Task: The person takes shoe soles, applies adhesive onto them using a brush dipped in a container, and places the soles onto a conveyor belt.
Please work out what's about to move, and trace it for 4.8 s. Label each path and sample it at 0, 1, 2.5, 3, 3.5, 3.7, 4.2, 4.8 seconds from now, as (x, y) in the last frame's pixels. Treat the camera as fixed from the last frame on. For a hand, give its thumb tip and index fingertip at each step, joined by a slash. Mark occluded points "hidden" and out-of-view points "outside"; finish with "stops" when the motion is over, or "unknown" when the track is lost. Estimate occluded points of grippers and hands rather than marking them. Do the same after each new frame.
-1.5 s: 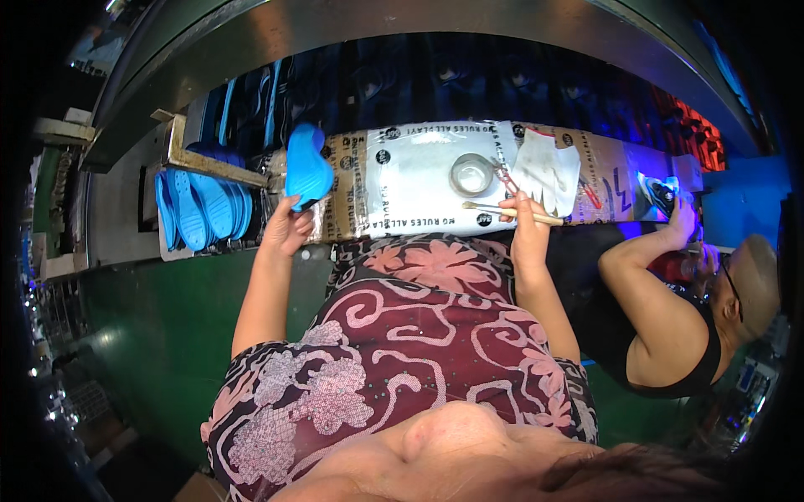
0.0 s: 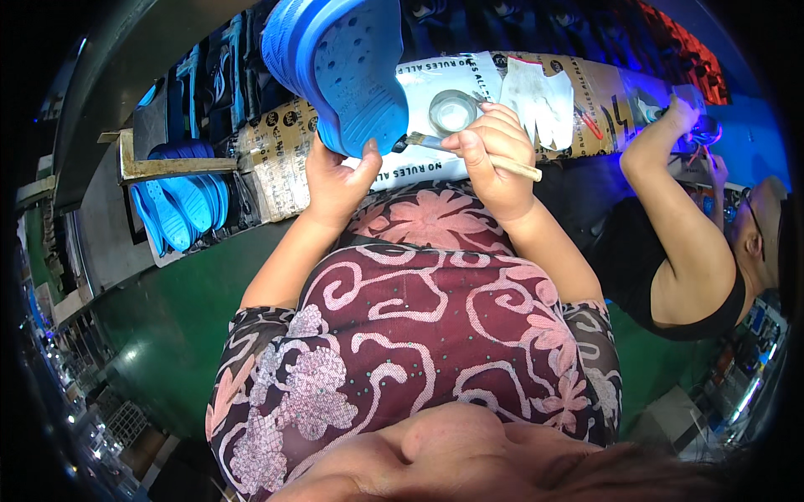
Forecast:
wooden-handled brush: (475, 154) (496, 158) (307, 130) (240, 180) (248, 185) (275, 180) (353, 144) (491, 102)
blue shoe sole: (345, 69) (374, 83) hidden hidden hidden hidden hidden hidden
stack of blue shoe soles: (166, 213) (166, 213) (166, 213) (171, 201) (185, 250) (221, 259) (255, 216) (214, 184)
stack of blue shoe soles: (199, 201) (199, 201) (199, 201) (184, 185) (210, 207) (234, 215) (294, 169) (302, 148)
left hand: (374, 144)/(355, 115) (379, 135)/(361, 105) (174, 227)/(162, 232) (172, 205)/(182, 202) (214, 249)/(213, 240) (259, 257)/(253, 254) (300, 219)/(282, 204) (288, 194)/(270, 185)
right hand: (455, 134)/(457, 147) (486, 135)/(478, 147) (309, 123)/(309, 127) (233, 201)/(238, 165) (244, 213)/(246, 173) (273, 211)/(271, 175) (347, 175)/(348, 142) (498, 75)/(463, 80)

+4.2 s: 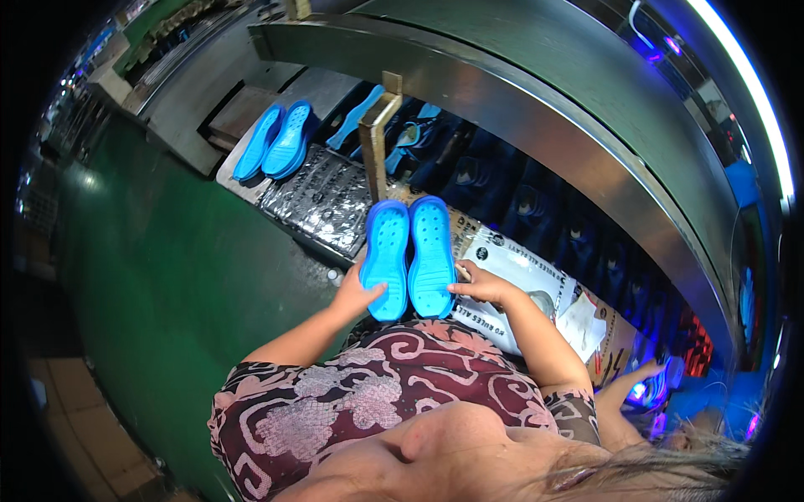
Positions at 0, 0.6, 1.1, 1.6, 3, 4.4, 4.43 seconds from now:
wooden-handled brush: (462, 272) (562, 314) (570, 336) (549, 316) (545, 332) stops
stack of blue shoe soles: (386, 260) (443, 234) (498, 264) stops
stack of blue shoe soles: (431, 257) (549, 289) stops
blue shoe sole: hidden hidden (426, 233) (430, 245) (503, 227) (497, 257) (495, 259)
left hand: (382, 284)/(374, 260) (404, 265)/(397, 246) (401, 261)/(394, 245) (410, 266)/(411, 262) (497, 288)/(496, 258) (502, 299)/(516, 281) (501, 302)/(515, 284)
right hand: (448, 289)/(454, 266) (578, 302)/(557, 291) (580, 330)/(565, 324) (544, 305)/(542, 308) (546, 323)/(538, 323) stops

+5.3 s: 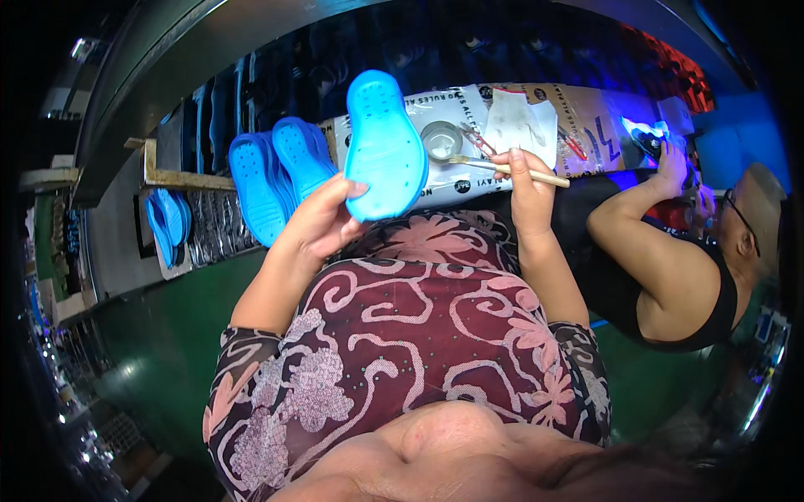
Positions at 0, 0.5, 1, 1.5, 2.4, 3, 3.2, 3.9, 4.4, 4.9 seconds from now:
wooden-handled brush: (505, 168) (510, 172) (536, 184) (523, 184) (480, 122) (536, 174) (526, 175) (498, 170) (491, 166) (467, 151)
blue shoe sole: (383, 147) (381, 123) (432, 92) (386, 103) (392, 111) (493, 128) (687, 36) hidden hidden hidden
blue shoe sole: hidden hidden hidden hidden hidden hidden hidden (249, 181) (271, 189) (280, 161)
left hand: (360, 186)/(377, 178) (365, 157)/(372, 158) (429, 137)/(441, 116) (404, 145)/(402, 124) (407, 145)/(410, 124) (444, 191)/(466, 145) (653, 28)/(648, 30) (249, 175)/(235, 154) (261, 218)/(246, 211) (306, 195)/(290, 176)
right hand: (515, 152)/(496, 160) (514, 156)/(496, 165) (543, 168)/(523, 173) (533, 167)/(514, 173) (516, 117)/(481, 113) (536, 157)/(516, 157) (540, 165)/(520, 165) (508, 157)/(488, 163) (503, 152)/(486, 160) (478, 129)/(456, 143)

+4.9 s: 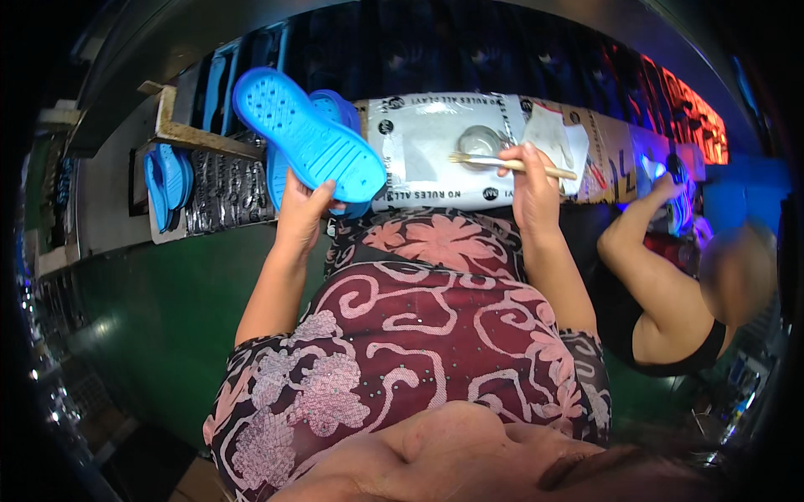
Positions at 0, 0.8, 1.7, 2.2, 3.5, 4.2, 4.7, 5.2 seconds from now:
wooden-handled brush: (513, 164) (492, 180) (483, 192) (500, 194) (527, 196) (521, 192) (489, 185) (489, 190)
blue shoe sole: (310, 136) (367, 101) (364, 109) (359, 128) hidden hidden hidden hidden
blue shoe sole: hidden hidden hidden hidden (322, 151) (325, 149) (353, 97) (366, 97)
left hand: (333, 178)/(315, 154) (382, 165)/(364, 129) (390, 170)/(374, 137) (390, 169)/(387, 136) (313, 132)/(305, 113) (317, 171)/(327, 166) (388, 161)/(371, 134) (393, 167)/(380, 134)
right hand: (529, 145)/(503, 155) (478, 163)/(470, 175) (468, 179)/(465, 184) (495, 174)/(487, 186) (531, 180)/(512, 186) (525, 174)/(504, 182) (483, 165)/(471, 179) (476, 175)/(473, 184)

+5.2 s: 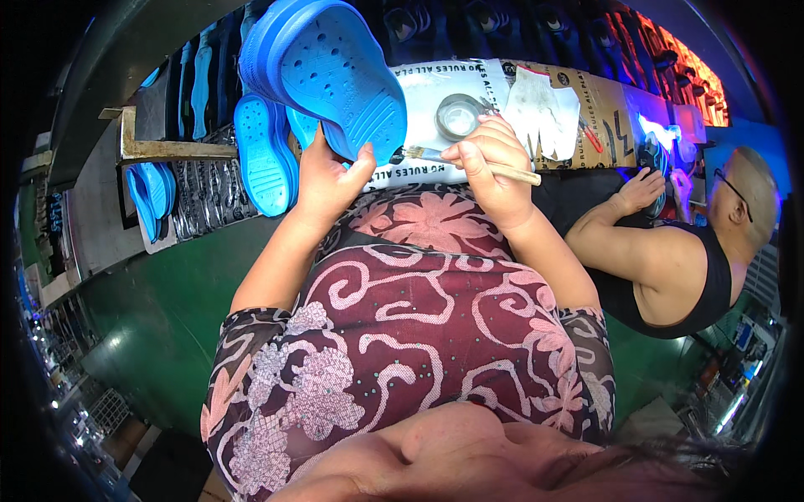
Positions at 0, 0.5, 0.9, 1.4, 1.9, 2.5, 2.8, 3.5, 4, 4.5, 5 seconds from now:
wooden-handled brush: (472, 163) (460, 168) (462, 166) (502, 163) (541, 177) (529, 174) (491, 148) (489, 150) (470, 159) (465, 162) (469, 171)
blue shoe sole: (333, 78) (328, 81) (322, 113) (308, 100) (669, 82) hidden hidden hidden hidden hidden hidden
blue shoe sole: hidden hidden hidden hidden hidden (252, 132) (257, 151) (292, 94) (338, 68) (339, 77) (331, 84)
left hand: (369, 148)/(353, 115) (372, 151)/(362, 125) (379, 149)/(373, 124) (374, 135)/(370, 100) (628, 100)/(633, 73) (361, 65)/(362, 48) (255, 184)/(234, 171) (337, 149)/(324, 128) (365, 145)/(355, 119) (367, 150)/(358, 124) (373, 152)/(365, 131)
right hand: (456, 148)/(455, 158) (442, 157)/(446, 163) (442, 153)/(445, 159) (501, 139)/(486, 154) (550, 159)/(528, 164) (531, 154)/(509, 162) (491, 130)/(472, 144) (493, 129)/(469, 144) (460, 142)/(454, 155) (450, 145)/(450, 155) (448, 160)/(454, 164)

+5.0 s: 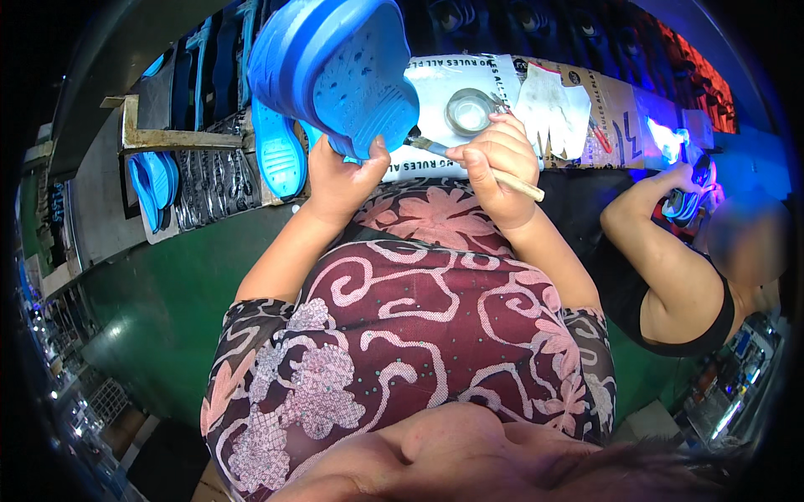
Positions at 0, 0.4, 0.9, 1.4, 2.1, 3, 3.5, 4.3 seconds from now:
wooden-handled brush: (477, 166) (479, 168) (479, 165) (538, 174) (544, 178) (498, 120) (527, 127) (492, 158)
blue shoe sole: (337, 73) (354, 122) (354, 126) (528, 15) hidden hidden hidden hidden
blue shoe sole: hidden hidden hidden hidden (345, 164) (323, 134) (319, 108) (350, 65)
left hand: (379, 144)/(371, 122) (388, 153)/(388, 114) (387, 146)/(384, 105) (423, 123)/(425, 67) (506, 18)/(510, 6) (305, 157)/(310, 149) (336, 153)/(332, 128) (384, 140)/(375, 108)
right hand: (457, 154)/(462, 158) (459, 148)/(460, 159) (454, 144)/(465, 155) (531, 154)/(524, 166) (549, 161)/(535, 168) (486, 109)/(489, 114) (530, 109)/(511, 116) (485, 135)/(476, 149)

